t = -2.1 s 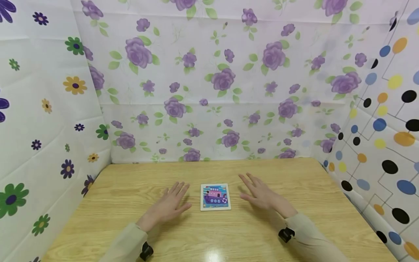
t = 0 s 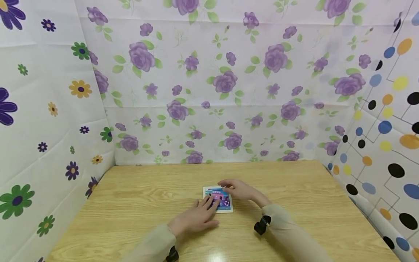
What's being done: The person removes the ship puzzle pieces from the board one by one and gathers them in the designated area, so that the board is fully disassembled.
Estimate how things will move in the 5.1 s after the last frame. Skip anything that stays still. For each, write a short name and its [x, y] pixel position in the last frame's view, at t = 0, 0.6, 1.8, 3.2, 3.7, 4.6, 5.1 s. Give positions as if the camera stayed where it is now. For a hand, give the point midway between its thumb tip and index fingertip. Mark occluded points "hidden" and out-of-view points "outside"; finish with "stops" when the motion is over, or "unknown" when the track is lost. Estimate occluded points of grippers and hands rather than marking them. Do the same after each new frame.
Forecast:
light blue and white striped puzzle piece: [209, 191] [209, 191] [209, 191] [214, 186] [222, 185] [239, 187] [246, 188]
right hand: [218, 185] [210, 186] [207, 189] [212, 180] [221, 181] [237, 182] [243, 183]

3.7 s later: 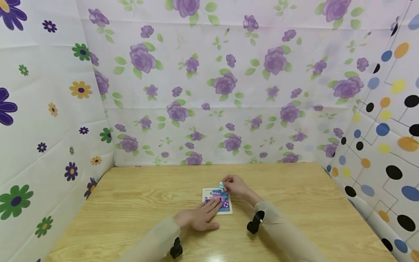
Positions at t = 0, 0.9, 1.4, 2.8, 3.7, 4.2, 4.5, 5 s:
light blue and white striped puzzle piece: [222, 186] [238, 188] [245, 190] stops
right hand: [220, 182] [236, 183] [242, 185] [244, 179] [227, 180] [218, 183] [214, 185] [212, 190]

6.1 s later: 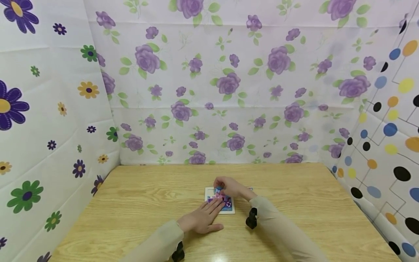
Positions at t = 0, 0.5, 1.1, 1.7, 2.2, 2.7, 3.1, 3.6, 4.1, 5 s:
blue and pink puzzle piece with ship windows: [219, 190] [219, 186] [228, 191] [241, 189] [246, 188] [252, 187] [258, 187] [263, 188] stops
right hand: [215, 188] [217, 184] [223, 183] [236, 181] [242, 181] [250, 180] [255, 180] [260, 183] stops

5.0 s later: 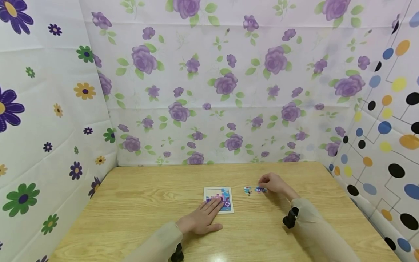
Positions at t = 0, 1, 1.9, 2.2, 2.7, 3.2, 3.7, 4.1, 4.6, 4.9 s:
sky blue corner puzzle piece: [225, 191] [225, 191] [225, 191] [225, 191] [225, 191] [225, 189] [230, 185] [237, 186] [243, 185] [246, 185]
right hand: [255, 183] [240, 175] [226, 186] [222, 189] [223, 189] [223, 184] [228, 180] [234, 180] [239, 179] [243, 178]

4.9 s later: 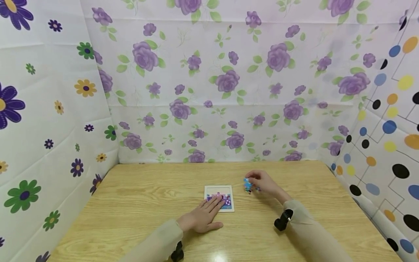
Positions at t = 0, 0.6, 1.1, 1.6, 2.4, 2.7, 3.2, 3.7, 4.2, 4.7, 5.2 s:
sky blue corner puzzle piece: [247, 184] [255, 183] [261, 185] [268, 185] [274, 188] stops
right hand: [244, 177] [250, 176] [257, 177] [263, 177] [269, 180] [269, 180] [268, 182] [269, 182] [269, 176] [261, 172] [251, 172]

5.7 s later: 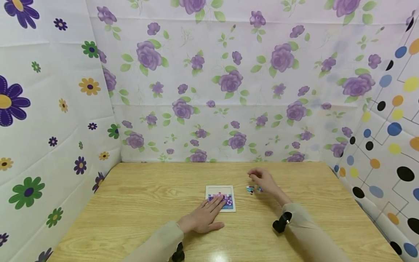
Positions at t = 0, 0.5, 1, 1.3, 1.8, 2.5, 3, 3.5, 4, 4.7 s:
right hand: [246, 173] [239, 174] [231, 178] [227, 178] [220, 181] [212, 185] [209, 187] [208, 186] [208, 190] [208, 191]

